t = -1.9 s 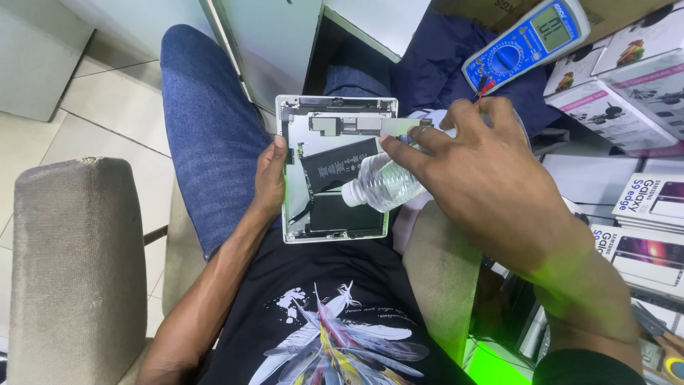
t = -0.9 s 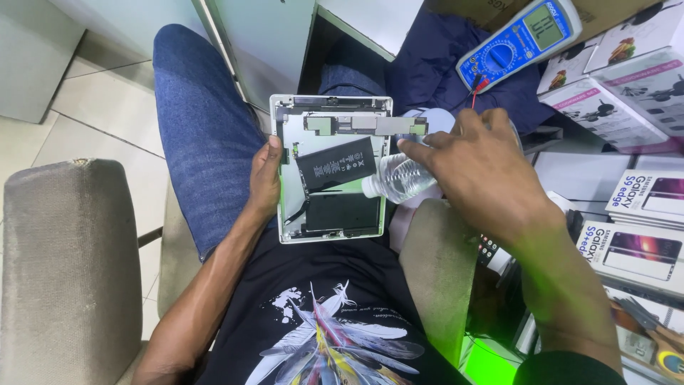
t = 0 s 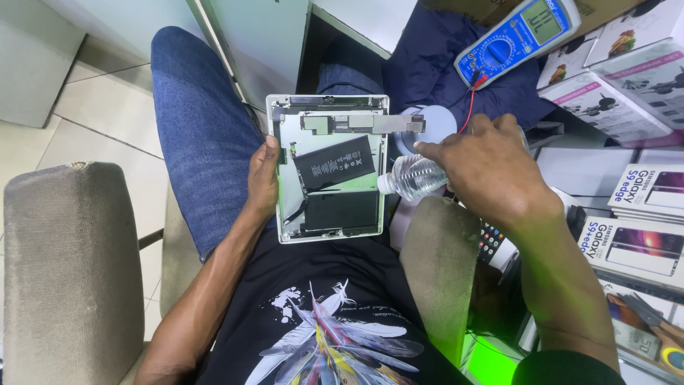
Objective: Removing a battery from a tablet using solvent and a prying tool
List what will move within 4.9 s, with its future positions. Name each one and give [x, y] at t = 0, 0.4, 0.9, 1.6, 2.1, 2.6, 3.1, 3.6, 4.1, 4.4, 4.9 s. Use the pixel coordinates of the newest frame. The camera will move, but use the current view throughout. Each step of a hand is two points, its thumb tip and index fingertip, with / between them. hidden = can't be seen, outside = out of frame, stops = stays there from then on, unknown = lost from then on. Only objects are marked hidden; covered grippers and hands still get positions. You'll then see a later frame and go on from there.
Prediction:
opened white tablet with black battery: [329, 168] [327, 168] [329, 169] [342, 183] [347, 185] [335, 176] stops
clear plastic solvent bottle with white cap: [440, 169] [442, 172] [444, 173] [480, 9] outside stops
left hand: [273, 139]/[296, 155] [273, 139]/[298, 147] [274, 139]/[298, 145] [311, 140]/[308, 145] [370, 218]/[368, 192] [366, 245]/[364, 201] [357, 252]/[361, 203] [354, 252]/[361, 209] [361, 253]/[365, 206] [348, 247]/[351, 204] [348, 252]/[353, 204]
right hand: [463, 157]/[418, 150] [455, 158]/[416, 150] [454, 161]/[414, 150] [398, 51]/outside [417, 25]/outside [378, 217]/[383, 193] [376, 225]/[381, 204] [368, 261]/[374, 213] [367, 254]/[371, 199] [364, 248]/[364, 205] [363, 252]/[367, 208]

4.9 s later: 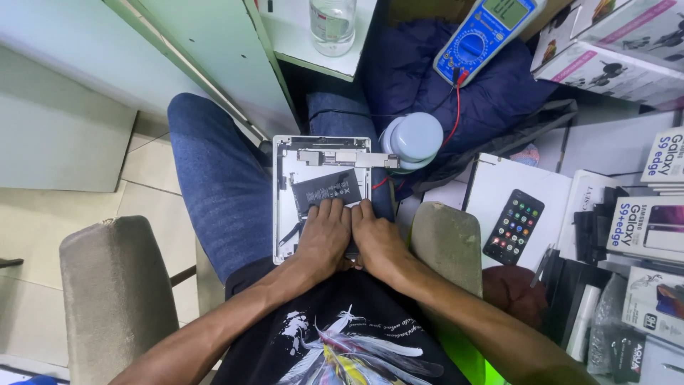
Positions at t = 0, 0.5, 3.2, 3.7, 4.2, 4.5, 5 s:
right hand: [362, 264]/[358, 221] [362, 263]/[357, 218] outside outside outside outside [384, 164]/[380, 149]

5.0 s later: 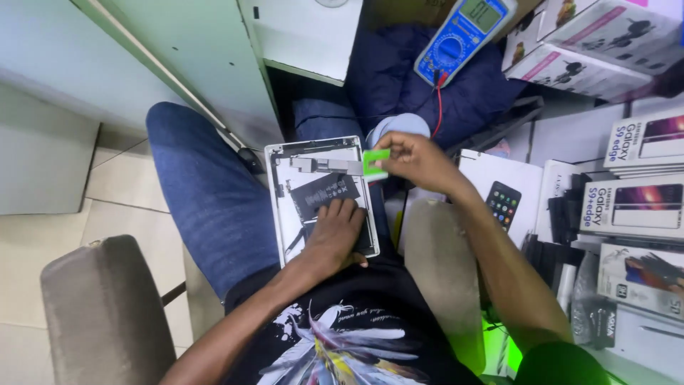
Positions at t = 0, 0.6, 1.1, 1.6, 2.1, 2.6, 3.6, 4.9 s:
green plastic prying card: [375, 164] [353, 197] [351, 205] [357, 205] [358, 210] [360, 211] [363, 218] [366, 225]
left hand: [363, 265]/[360, 221] [282, 182]/[255, 167] [276, 179]/[286, 183] [271, 180]/[286, 184] [277, 177]/[291, 182] [277, 177]/[292, 178] [285, 179]/[299, 180] [296, 183]/[305, 183]
right hand: [379, 165]/[375, 151] [354, 195]/[347, 189] [348, 205]/[348, 200] [351, 207]/[355, 202] [351, 213]/[361, 207] [360, 206]/[362, 210] [365, 213]/[362, 217] [368, 222]/[373, 231]

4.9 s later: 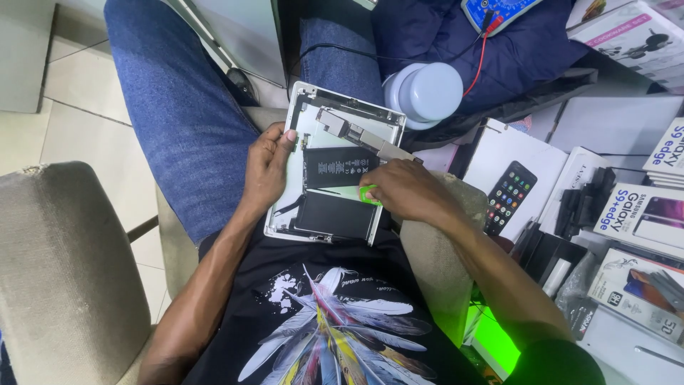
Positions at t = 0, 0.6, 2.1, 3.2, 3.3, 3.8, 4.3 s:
green plastic prying card: [369, 194] [363, 193] [371, 193] [358, 181] [361, 181] [365, 179] [362, 184]
left hand: [295, 132]/[306, 134] [285, 129]/[297, 132] [288, 132]/[299, 134] [276, 127]/[288, 126] [276, 126]/[288, 125] [273, 128]/[285, 130] [279, 129]/[291, 128]
right hand: [372, 190]/[376, 201] [364, 215]/[363, 194] [373, 199]/[369, 195] [361, 171]/[354, 173] [362, 173]/[361, 170] [367, 177]/[365, 172] [363, 180]/[359, 179]

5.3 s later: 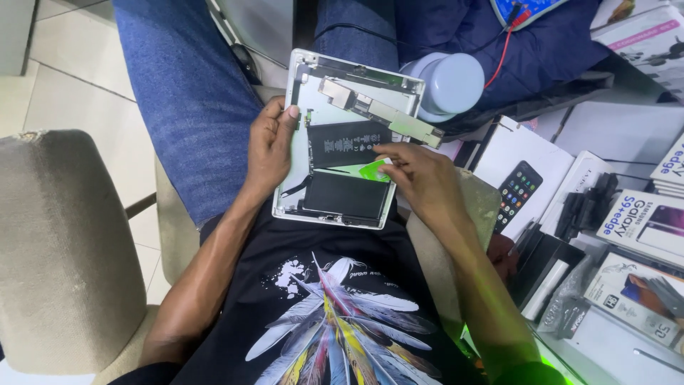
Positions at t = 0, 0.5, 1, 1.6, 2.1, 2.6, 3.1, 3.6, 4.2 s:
green plastic prying card: [375, 170] [376, 173] [371, 174] [366, 174] [365, 175] [363, 174] [365, 168] [363, 169] [356, 168]
right hand: [379, 170]/[373, 154] [386, 171]/[384, 163] [379, 168]/[373, 165] [368, 167]/[365, 163] [366, 167]/[361, 164] [363, 166]/[360, 163] [374, 172]/[371, 162] [372, 170]/[364, 166] [364, 170]/[356, 165]

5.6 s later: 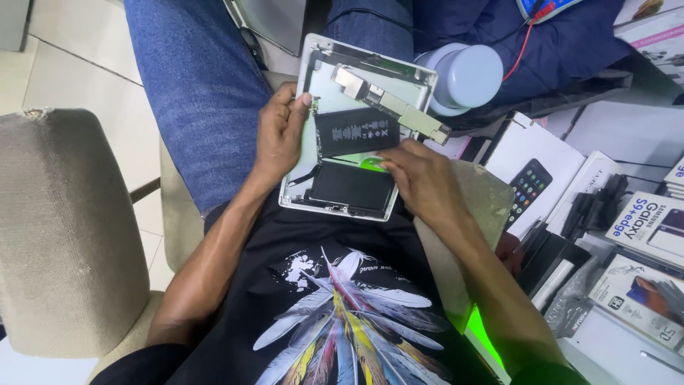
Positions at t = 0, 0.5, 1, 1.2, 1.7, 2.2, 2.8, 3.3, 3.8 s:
opened white tablet with black battery: [355, 129] [357, 137] [355, 142] [357, 138] [366, 142] [361, 141] [359, 143] stops
green plastic prying card: [374, 165] [379, 163] [380, 165] [384, 162] [388, 172] [386, 171] [391, 178] stops
left hand: [304, 95]/[315, 96] [325, 92]/[332, 97] [367, 200]/[362, 173] [358, 228]/[368, 172] [363, 199]/[366, 182] [353, 194]/[367, 183] [352, 228]/[371, 182] [350, 233]/[368, 188] [349, 220]/[371, 186]
right hand: [386, 164]/[376, 160] [388, 174]/[383, 157] [378, 173]/[380, 166] [384, 166]/[385, 160] [390, 173]/[391, 179] [394, 174]/[392, 174] [400, 178]/[401, 186] [396, 182]/[399, 188] [390, 181]/[401, 188]

